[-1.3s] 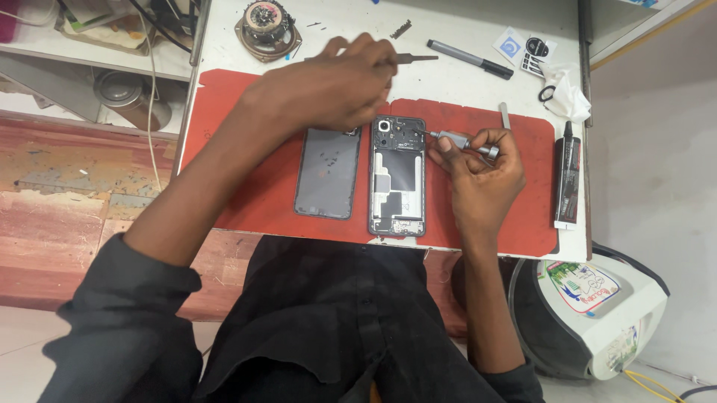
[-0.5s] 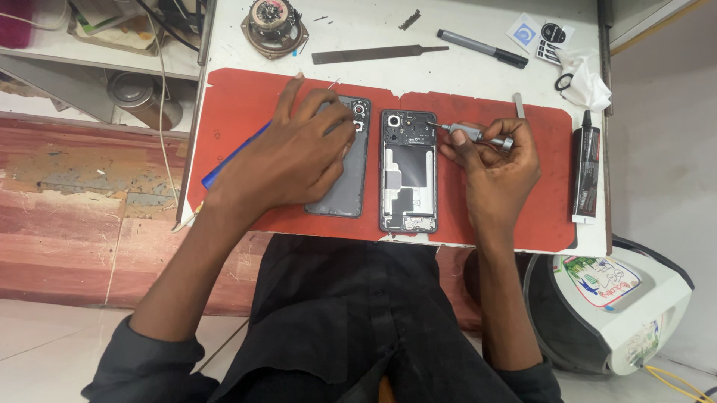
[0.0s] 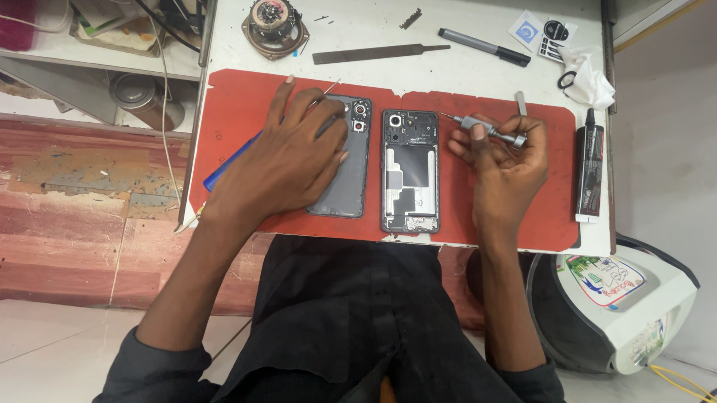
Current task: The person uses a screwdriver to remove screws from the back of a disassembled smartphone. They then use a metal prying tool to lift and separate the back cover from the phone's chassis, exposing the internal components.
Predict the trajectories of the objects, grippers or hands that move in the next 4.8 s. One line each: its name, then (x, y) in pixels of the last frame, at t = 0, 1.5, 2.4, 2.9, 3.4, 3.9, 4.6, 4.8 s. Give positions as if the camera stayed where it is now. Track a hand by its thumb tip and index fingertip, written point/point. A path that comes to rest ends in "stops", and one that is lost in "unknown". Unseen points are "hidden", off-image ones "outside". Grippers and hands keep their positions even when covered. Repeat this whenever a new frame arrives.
black motherboard cover with foil flap: (410, 131) (414, 128) hidden hidden (431, 90) (378, 59) (344, 109) (359, 110)
left hand: (342, 155)/(338, 131) (411, 151)/(425, 90) (412, 143)/(424, 127) (426, 139)/(411, 136) (419, 100)/(416, 91) (360, 74)/(386, 6) (348, 122)/(335, 93) (382, 143)/(347, 104)
right hand: (480, 125)/(501, 129) (431, 136)/(442, 131) (454, 131)/(459, 125) (452, 143)/(459, 116) (430, 146)/(451, 116) (439, 137)/(452, 115) stops

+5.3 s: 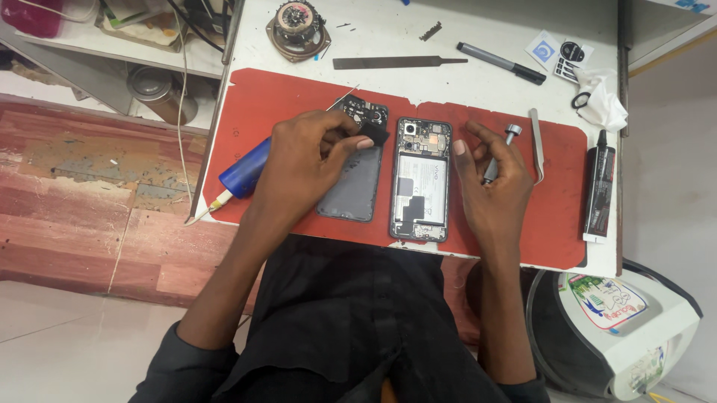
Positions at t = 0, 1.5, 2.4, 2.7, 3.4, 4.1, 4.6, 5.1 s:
left hand: (370, 145)/(358, 133) (354, 155)/(355, 139) (352, 137)/(344, 133) (352, 135)/(343, 136) (348, 146)/(347, 135) (328, 150)/(348, 124) (319, 158)/(346, 136) (319, 160)/(345, 139)

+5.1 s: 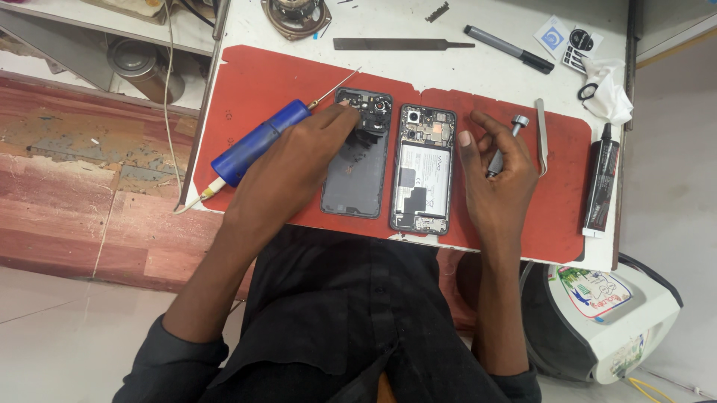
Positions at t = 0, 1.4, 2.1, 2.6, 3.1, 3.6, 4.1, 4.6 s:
silver precision screwdriver: (505, 148) (506, 148) (504, 148) (505, 148) (506, 150) (533, 136) (512, 160) (522, 156)
left hand: (319, 146)/(347, 124) (345, 128)/(372, 105) (363, 137)/(388, 113) (360, 136)/(386, 112) (363, 138)/(391, 113) (372, 143)/(393, 122) (420, 231)/(429, 202) (423, 231)/(421, 210)
right hand: (463, 136)/(475, 116) (463, 138)/(477, 117) (463, 138)/(476, 117) (463, 141)/(475, 118) (465, 138)/(478, 118) (523, 130)/(558, 99) (500, 154)/(557, 132) (507, 151)/(566, 123)

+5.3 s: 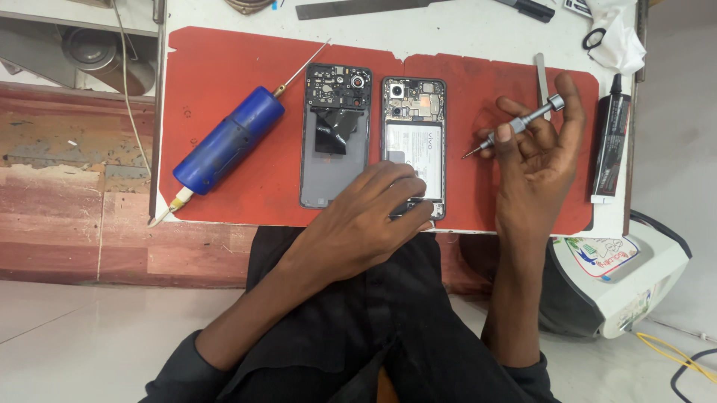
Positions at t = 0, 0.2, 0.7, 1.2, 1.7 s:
silver precision screwdriver: (516, 125) (516, 125) (514, 133) (507, 138) (498, 153)
opened smartphone chassis: (413, 148) (413, 146) (413, 134) stops
left hand: (426, 231)/(426, 206) (427, 228)/(425, 205) (424, 214)/(416, 194) (426, 217)/(417, 189) (427, 212)/(410, 173)
right hand: (498, 124)/(560, 87) (499, 124)/(560, 87) (498, 131)/(557, 96) (495, 138)/(555, 97) (488, 158)/(560, 109)

